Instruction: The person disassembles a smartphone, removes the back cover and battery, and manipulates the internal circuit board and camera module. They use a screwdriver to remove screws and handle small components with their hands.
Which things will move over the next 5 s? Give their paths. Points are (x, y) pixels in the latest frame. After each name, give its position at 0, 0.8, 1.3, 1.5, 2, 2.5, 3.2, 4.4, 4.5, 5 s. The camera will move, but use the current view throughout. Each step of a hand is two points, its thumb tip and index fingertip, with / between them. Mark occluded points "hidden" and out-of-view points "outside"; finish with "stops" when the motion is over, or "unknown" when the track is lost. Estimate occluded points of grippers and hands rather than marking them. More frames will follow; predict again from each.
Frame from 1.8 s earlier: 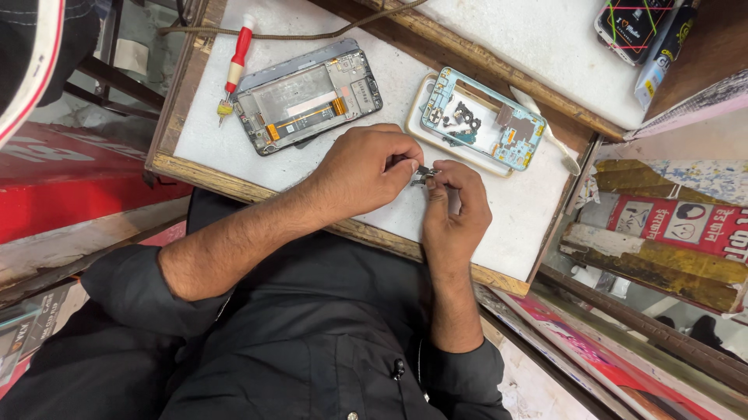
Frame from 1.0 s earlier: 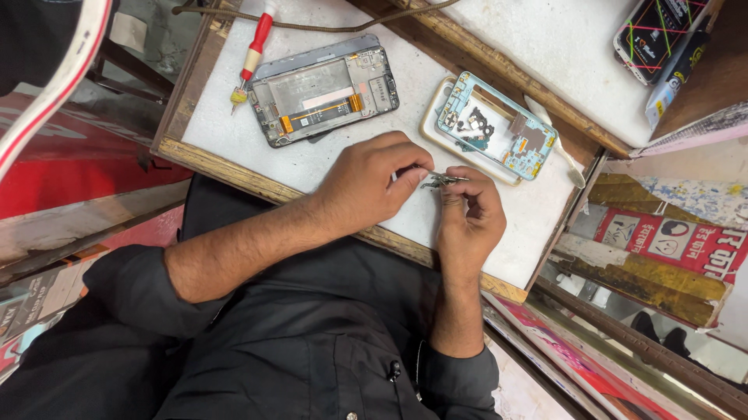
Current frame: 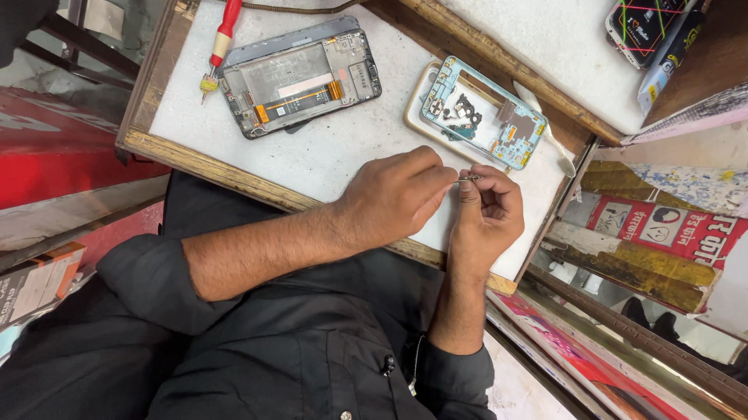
left hand: (444, 192)/(451, 175) (445, 185)/(455, 166) (443, 181)/(456, 165) (434, 180)/(449, 169) (435, 172)/(441, 170) (436, 175)/(448, 166) (435, 191)/(450, 174) (439, 196)/(450, 178) (439, 196)/(450, 178) (436, 181)/(441, 174)
right hand: (466, 180)/(479, 182) (464, 180)/(480, 184) (458, 181)/(472, 183) (453, 182)/(464, 183) (454, 184)/(462, 184) (453, 184)/(463, 182) (458, 184)/(469, 188) (457, 184)/(468, 188) stops

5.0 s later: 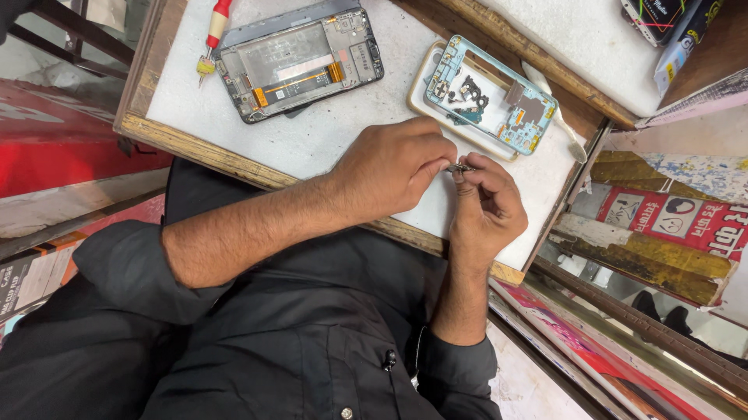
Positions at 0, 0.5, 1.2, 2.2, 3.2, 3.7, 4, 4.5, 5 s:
small teal phone circuit board: (458, 168) (458, 169) (469, 164) (464, 163) (466, 168) (466, 169) (465, 169) (460, 168) (474, 166)
left hand: (440, 166)/(446, 159) (443, 164)/(444, 162) (436, 168)/(453, 149) (453, 153)/(452, 156) (438, 171)/(451, 155) stops
right hand: (461, 172)/(469, 172) (462, 171)/(469, 173) (472, 168)/(484, 169) (470, 169)/(479, 169) (469, 172)/(478, 172) (470, 173)/(476, 175) (469, 174)/(476, 176) (470, 173)/(472, 173) (488, 172)/(520, 158)

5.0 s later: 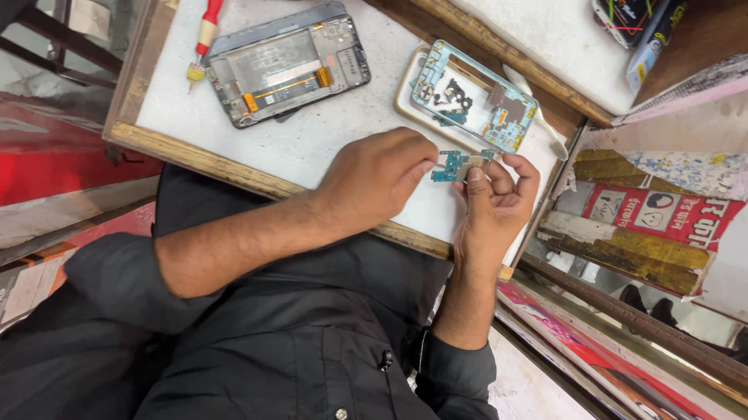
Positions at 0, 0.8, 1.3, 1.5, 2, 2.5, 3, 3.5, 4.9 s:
small teal phone circuit board: (460, 166) (437, 183) (434, 192) (435, 193) (442, 195) (449, 204) (440, 187) (424, 165) (425, 173)
left hand: (429, 167)/(429, 159) (410, 168)/(416, 167) (413, 179)/(421, 179) (414, 180)/(421, 180) (421, 184)/(426, 183) (425, 195)/(428, 184) (402, 199)/(419, 181) (401, 180)/(407, 167) (402, 177)/(411, 168)
right hand: (475, 171)/(505, 157) (454, 205)/(479, 167) (437, 219)/(484, 183) (436, 219)/(485, 184) (449, 223)/(483, 203) (463, 222)/(487, 195) (459, 199)/(472, 185) (429, 179)/(439, 168) (426, 173)/(438, 175)

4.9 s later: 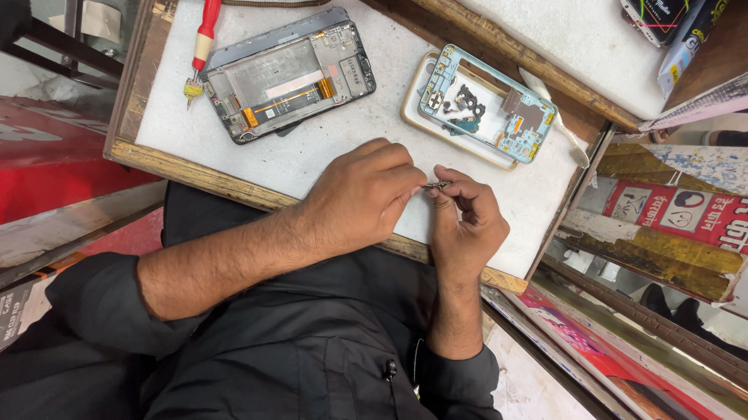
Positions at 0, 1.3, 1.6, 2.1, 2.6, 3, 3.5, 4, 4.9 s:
small teal phone circuit board: (434, 186) (416, 174) (424, 174) (425, 174) (428, 175) stops
left hand: (409, 192)/(418, 182) (387, 171)/(396, 149) (397, 182)/(411, 164) (401, 182)/(415, 165) (402, 179)/(415, 169) (405, 183)/(408, 179) (401, 189)/(409, 175) (407, 185)/(412, 177) (402, 190)/(406, 180)
right hand: (435, 184)/(448, 186) (428, 180)/(442, 175) (430, 182)/(457, 176) (429, 181)/(452, 180) (431, 181)/(449, 196) (433, 180)/(452, 205) (435, 180)/(453, 205) (436, 180)/(456, 209) (433, 181)/(448, 208)

